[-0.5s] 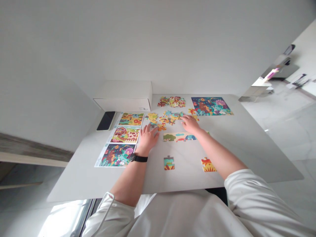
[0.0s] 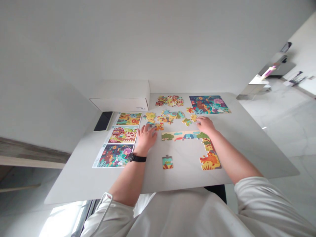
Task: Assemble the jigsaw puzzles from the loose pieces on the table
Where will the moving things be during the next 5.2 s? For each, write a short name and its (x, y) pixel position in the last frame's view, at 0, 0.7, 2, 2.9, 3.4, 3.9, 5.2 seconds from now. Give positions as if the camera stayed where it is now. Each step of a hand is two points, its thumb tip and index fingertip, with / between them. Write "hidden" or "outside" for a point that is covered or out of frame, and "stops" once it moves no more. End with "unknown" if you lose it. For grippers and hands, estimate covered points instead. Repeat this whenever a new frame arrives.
green and teal puzzle piece: (187, 122) (187, 122) (187, 122) (187, 122) (185, 120) (186, 120) (176, 142)
left hand: (155, 132)/(155, 128) (156, 134)/(157, 129) (157, 134)/(159, 129) (150, 131)/(148, 123) (153, 132)/(154, 127) (157, 129)/(157, 125) (169, 142)/(167, 141)
right hand: (197, 123)/(194, 120) (190, 124)/(185, 120) (188, 117)/(186, 111) (187, 117)/(186, 113) (187, 118)/(186, 115) (186, 117)/(188, 113) (180, 141)/(180, 138)

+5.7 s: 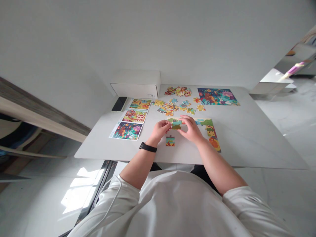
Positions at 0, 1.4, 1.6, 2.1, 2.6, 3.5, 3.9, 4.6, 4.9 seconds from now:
green and teal puzzle piece: (176, 124) (177, 142) (177, 142) stops
left hand: (173, 123)/(170, 126) (169, 144)/(175, 142) (168, 145)/(175, 143) (168, 146)/(176, 144) (165, 137)/(170, 136) (160, 115)/(162, 112) (164, 116)/(166, 113) (165, 118)/(166, 114) (166, 119)/(167, 114)
right hand: (179, 129)/(177, 120) (182, 146)/(178, 143) (184, 145)/(178, 141) (213, 140)/(209, 137) (225, 133)/(221, 130) (214, 117)/(211, 116) (190, 112)/(188, 110) (184, 113)/(182, 108) (179, 112)/(176, 109)

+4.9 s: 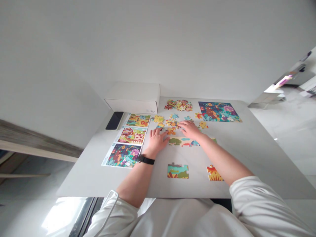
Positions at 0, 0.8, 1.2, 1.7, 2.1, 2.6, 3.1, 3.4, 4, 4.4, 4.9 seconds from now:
left hand: (167, 138)/(168, 132) (162, 134)/(163, 132) (161, 134)/(162, 131) (159, 134)/(159, 128) (158, 135)/(156, 128) (171, 139)/(172, 134) (168, 136)/(169, 133) (166, 135)/(167, 132) (165, 135)/(164, 129) (165, 135)/(163, 129) (166, 133)/(166, 127)
right hand: (182, 129)/(177, 126) (167, 125)/(161, 123) (167, 125)/(164, 121) (176, 122)/(172, 119) (186, 129)/(182, 127) (197, 135)/(193, 133) (196, 133)/(192, 130) (187, 129)/(185, 125) (177, 127)/(178, 121) (180, 126)/(181, 121) (182, 126)/(180, 121)

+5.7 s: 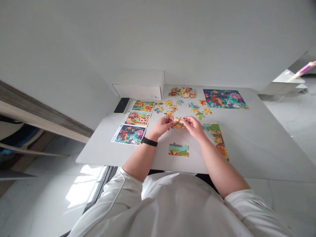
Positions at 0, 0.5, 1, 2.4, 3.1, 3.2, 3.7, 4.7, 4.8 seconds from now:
orange tree-trunk puzzle piece: (179, 122) (178, 124) (178, 126) (176, 132) stops
left hand: (178, 122)/(174, 123) (177, 119)/(173, 125) (177, 121)/(174, 124) (174, 130)/(175, 127) (175, 131)/(175, 129) (175, 131)/(175, 128) (174, 131)/(175, 129) (169, 121)/(167, 122) (170, 120)/(168, 122)
right hand: (182, 122)/(183, 120) (182, 123)/(182, 123) (180, 124)/(181, 124) (180, 130)/(179, 128) (182, 129)/(179, 128) (181, 129)/(179, 128) (180, 130)/(178, 130) (189, 121)/(186, 118) (193, 119)/(191, 116)

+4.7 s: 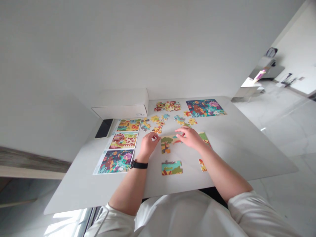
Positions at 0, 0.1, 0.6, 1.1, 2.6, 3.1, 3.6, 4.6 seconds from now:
yellow-green puzzle piece: (187, 127) (187, 127) (187, 127) (187, 127) (187, 127) (187, 127) (187, 127) (172, 123)
left hand: (159, 138)/(157, 139) (159, 137)/(158, 139) (156, 133)/(157, 133) (156, 132)/(157, 133) (156, 132)/(157, 132) (156, 132)/(158, 132) (155, 132)/(157, 133) (153, 131)/(156, 132)
right hand: (178, 135)/(175, 133) (181, 132)/(179, 129) (183, 122)/(182, 117) (184, 118)/(185, 116) (187, 119)/(190, 118) (187, 120)/(187, 117) (185, 120)/(186, 119) (174, 125)/(174, 125)

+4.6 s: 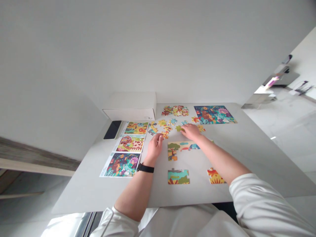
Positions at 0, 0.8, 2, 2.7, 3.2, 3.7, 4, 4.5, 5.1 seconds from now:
yellow-green puzzle piece: (179, 128) (194, 134) (189, 140) (189, 160) (195, 175) stops
left hand: (161, 136)/(163, 137) (162, 137)/(164, 137) (173, 142)/(172, 140) (187, 164)/(182, 165) (180, 177)/(181, 173) (183, 181)/(188, 176) (184, 181)/(190, 177) (184, 180)/(190, 175) (188, 175)/(190, 174)
right hand: (182, 131)/(181, 130) (201, 124)/(199, 124) (189, 136)/(188, 131) (191, 156)/(191, 152) (195, 168)/(195, 167) (194, 169)/(195, 170) (196, 163)/(197, 163) (212, 156)/(211, 157) (219, 147)/(217, 147)

